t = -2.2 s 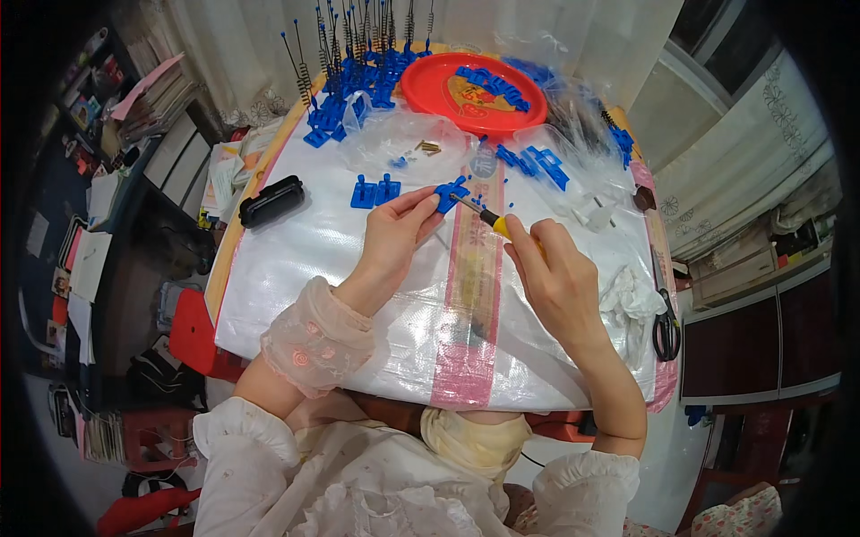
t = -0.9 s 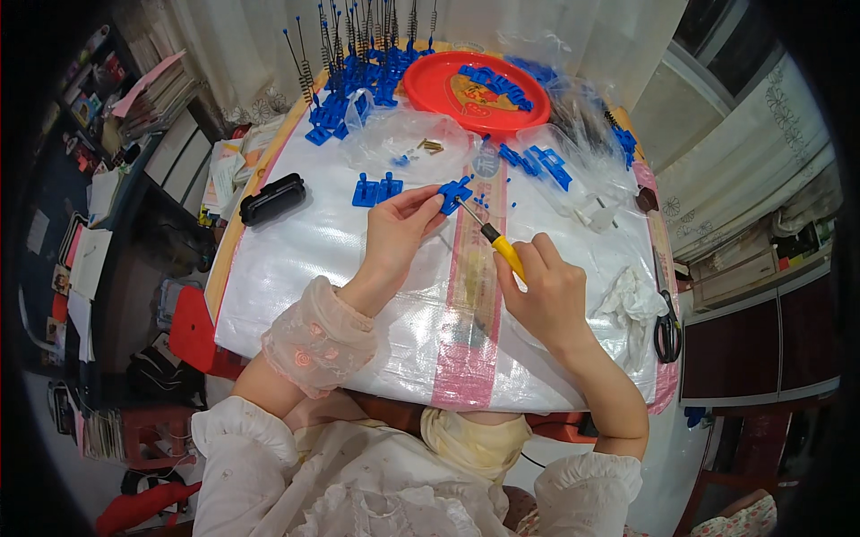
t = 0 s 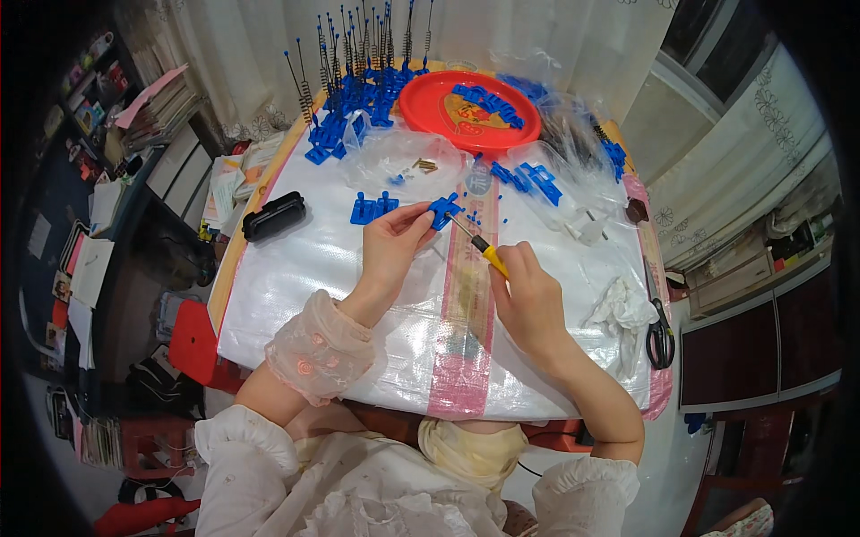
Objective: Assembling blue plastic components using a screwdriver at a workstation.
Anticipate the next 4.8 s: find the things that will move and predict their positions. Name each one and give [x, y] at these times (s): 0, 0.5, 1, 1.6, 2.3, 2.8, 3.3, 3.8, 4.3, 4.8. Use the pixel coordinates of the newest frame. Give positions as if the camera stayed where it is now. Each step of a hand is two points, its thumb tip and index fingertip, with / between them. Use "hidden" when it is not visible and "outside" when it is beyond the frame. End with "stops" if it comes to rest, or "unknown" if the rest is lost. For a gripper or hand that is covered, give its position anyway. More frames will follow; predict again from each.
right hand: [497, 273]/[504, 260] [503, 275]/[501, 254] [503, 256]/[493, 261] [504, 265]/[510, 256] [494, 262]/[495, 266] [500, 266]/[513, 253] [501, 253]/[487, 258] [486, 273]/[498, 262] [493, 268]/[499, 243] [486, 270]/[499, 258]

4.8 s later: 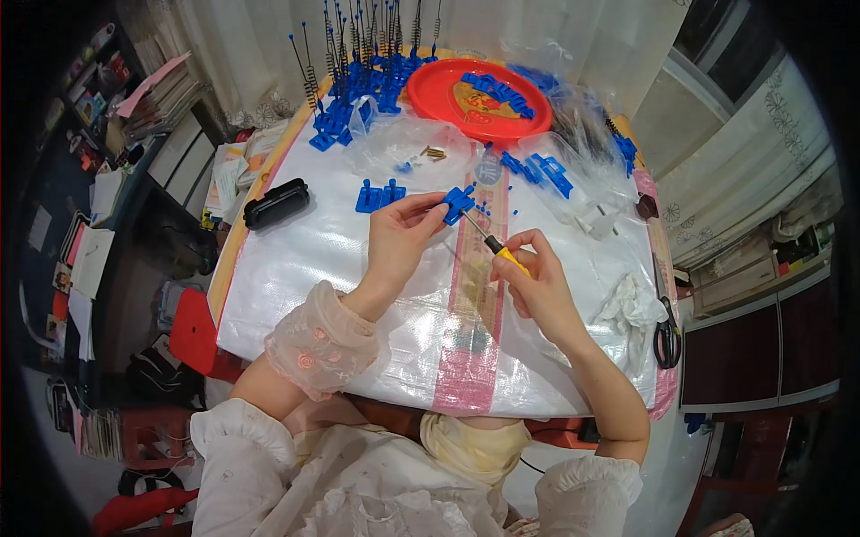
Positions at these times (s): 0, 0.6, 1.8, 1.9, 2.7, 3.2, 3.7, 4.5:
yellow and black screwdriver: [499, 250] [500, 245] [499, 243] [499, 242] [498, 242] [495, 241] [506, 233] [500, 243]
right hand: [496, 262]/[509, 250] [507, 256]/[512, 250] [503, 254]/[507, 245] [505, 257]/[512, 245] [503, 259]/[513, 246] [503, 254]/[503, 247] [515, 250]/[523, 233] [509, 247]/[510, 233]

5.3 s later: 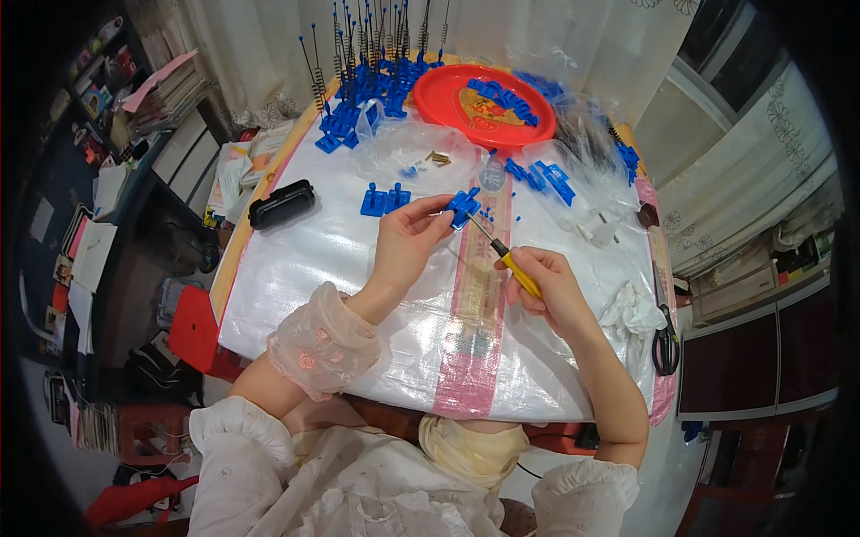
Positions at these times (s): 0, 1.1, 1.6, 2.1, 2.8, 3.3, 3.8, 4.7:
yellow and black screwdriver: [505, 254] [552, 224] [530, 242] [522, 247] [518, 231] [544, 222] [512, 247] [522, 238]
blue plastic base with pegs: [464, 205] [477, 222] [493, 251] [496, 257] [461, 205] [496, 235] [489, 267] [462, 216]
left hand: [452, 214]/[454, 197] [468, 232]/[474, 203] [484, 264]/[498, 229] [488, 265]/[496, 239] [446, 214]/[451, 201] [478, 245]/[487, 226] [492, 275]/[500, 254] [451, 212]/[458, 204]
right hand: [517, 251]/[500, 267] [554, 221]/[541, 227] [503, 257]/[508, 245] [502, 258]/[504, 252] [521, 245]/[526, 238] [521, 240]/[525, 234] [502, 265]/[508, 250] [527, 251]/[539, 242]

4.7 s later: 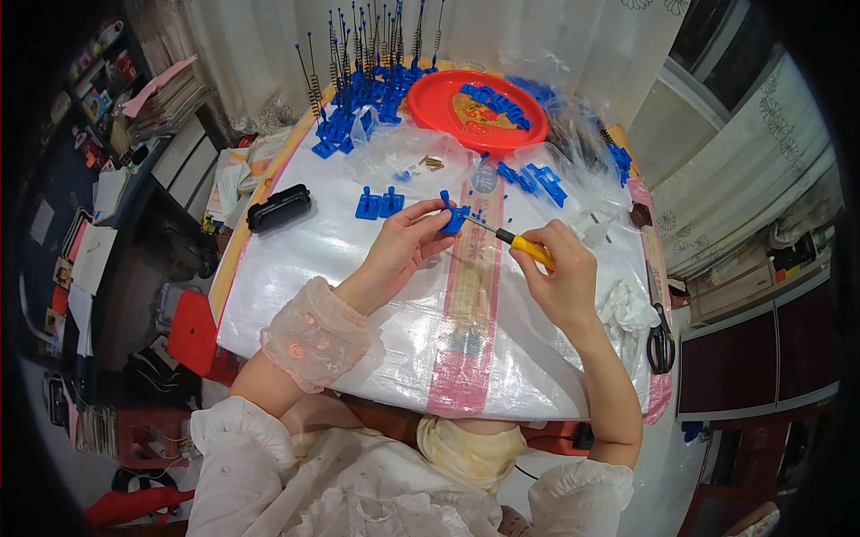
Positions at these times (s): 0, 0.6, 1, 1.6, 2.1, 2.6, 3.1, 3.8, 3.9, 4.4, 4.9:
yellow and black screwdriver: [512, 239] [512, 240] [508, 246] [510, 244] [511, 249] [512, 254] [490, 257] [528, 231] [518, 233] [505, 241] [506, 242]
left hand: [443, 214]/[450, 207] [447, 216]/[453, 209] [448, 218]/[454, 208] [450, 222]/[455, 211] [453, 226]/[458, 215] [457, 234]/[463, 222] [447, 233]/[452, 212] [451, 228]/[458, 218] [451, 226]/[459, 217] [442, 214]/[447, 207] [444, 215]/[451, 208]
right hand: [517, 251]/[529, 242] [517, 253]/[528, 242] [518, 251]/[518, 250] [517, 256]/[531, 250] [517, 250]/[513, 255] [513, 259]/[517, 262] [497, 265]/[507, 252] [524, 241]/[535, 238] [520, 241]/[532, 238] [508, 253]/[519, 243] [510, 254]/[518, 243]

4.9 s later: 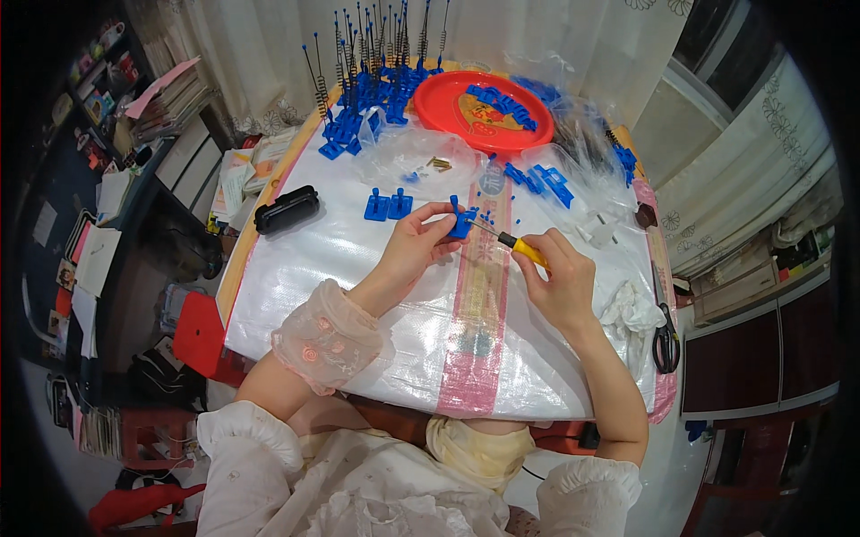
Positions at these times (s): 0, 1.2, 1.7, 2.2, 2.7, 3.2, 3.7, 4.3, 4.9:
yellow and black screwdriver: [515, 243] [519, 247] [519, 257] [520, 243] [516, 247] [521, 256] [519, 254] [537, 234] [531, 246]
blue plastic base with pegs: [461, 222] [466, 229] [468, 230] [464, 228] [464, 230] [470, 243] [467, 241] [474, 228] [470, 227]
left hand: [453, 216]/[459, 210] [460, 224]/[468, 216] [463, 227]/[472, 218] [459, 222]/[466, 215] [459, 224]/[466, 219] [463, 238]/[470, 234] [460, 235]/[468, 229] [465, 231]/[474, 217] [460, 226]/[471, 213]
right hand: [519, 255]/[527, 244] [525, 258]/[531, 248] [525, 253]/[524, 267] [525, 253]/[537, 243] [523, 261]/[529, 246] [537, 264]/[535, 254] [527, 263]/[533, 250] [538, 248]/[548, 234] [538, 258]/[544, 240]

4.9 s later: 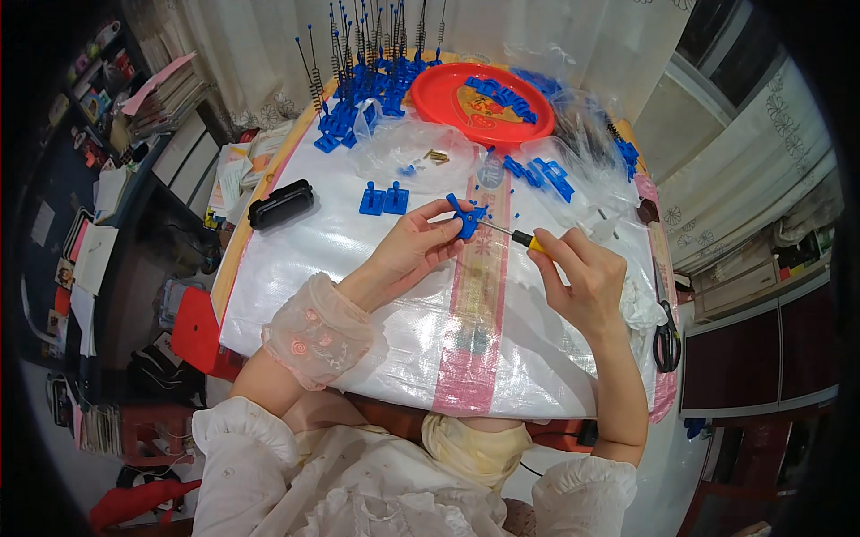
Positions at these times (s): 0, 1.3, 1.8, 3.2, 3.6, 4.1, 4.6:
yellow and black screwdriver: [529, 242] [523, 247] [521, 248] [516, 244] [516, 250] [539, 219] [510, 242]
left hand: [457, 221]/[468, 207] [461, 227]/[467, 215] [461, 227]/[465, 216] [457, 223]/[462, 213] [461, 222]/[464, 212] [458, 214]/[461, 204] [470, 233]/[475, 211]
right hand: [537, 253]/[544, 236] [528, 258]/[536, 244] [527, 249]/[528, 249] [517, 254]/[530, 250] [523, 244]/[523, 247] [534, 228]/[537, 221] [506, 252]/[519, 246]

